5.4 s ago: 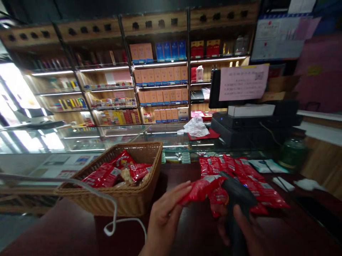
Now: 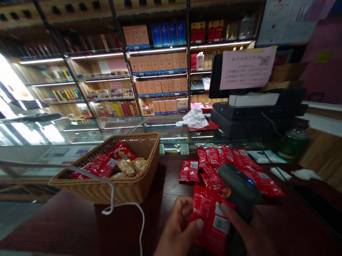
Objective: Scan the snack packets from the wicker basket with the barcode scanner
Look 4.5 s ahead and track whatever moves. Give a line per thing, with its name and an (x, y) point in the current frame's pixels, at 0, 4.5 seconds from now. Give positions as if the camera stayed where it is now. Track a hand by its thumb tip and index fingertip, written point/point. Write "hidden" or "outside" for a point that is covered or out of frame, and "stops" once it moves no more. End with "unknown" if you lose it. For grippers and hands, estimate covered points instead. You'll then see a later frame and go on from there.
red snack packet: (211, 218) (196, 166)
left hand: (202, 218)/(199, 211) (197, 215)/(190, 220)
right hand: (225, 204)/(224, 197) (224, 196)/(226, 195)

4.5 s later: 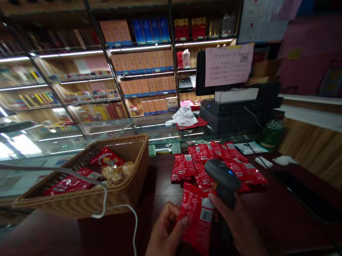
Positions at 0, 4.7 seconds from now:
black barcode scanner: (223, 182) (246, 201)
left hand: (187, 216)/(181, 222) (202, 255)/outside
right hand: (212, 193)/(215, 191) (235, 212)/(225, 208)

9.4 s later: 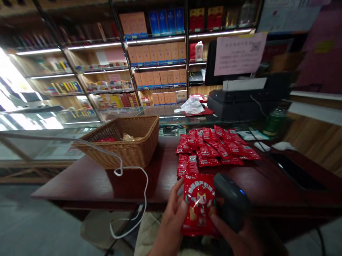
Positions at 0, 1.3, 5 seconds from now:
red snack packet: (199, 204) (200, 194) (183, 147)
left hand: (188, 201)/(184, 182) (191, 198)/(194, 193) (113, 123)/(109, 123)

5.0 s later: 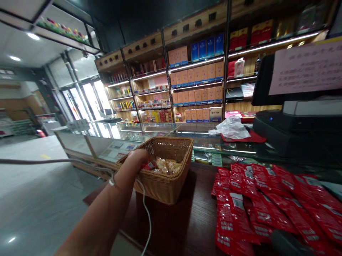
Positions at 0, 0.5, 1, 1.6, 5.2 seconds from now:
red snack packet: (148, 166) (149, 151) (251, 252) outside hidden
left hand: (153, 142)/(150, 141) (152, 139)/(150, 139) (243, 245)/(234, 248) outside (239, 249)/(247, 242)

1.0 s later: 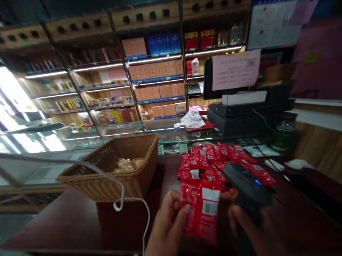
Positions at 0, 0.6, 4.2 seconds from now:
black barcode scanner: (247, 191) (268, 200) (242, 194)
red snack packet: (200, 210) (220, 232) hidden
left hand: (191, 205)/(187, 212) (213, 247)/(213, 242) (190, 210)/(194, 203)
right hand: (233, 204)/(227, 200) (233, 202)/(243, 197) (241, 205)/(229, 224)

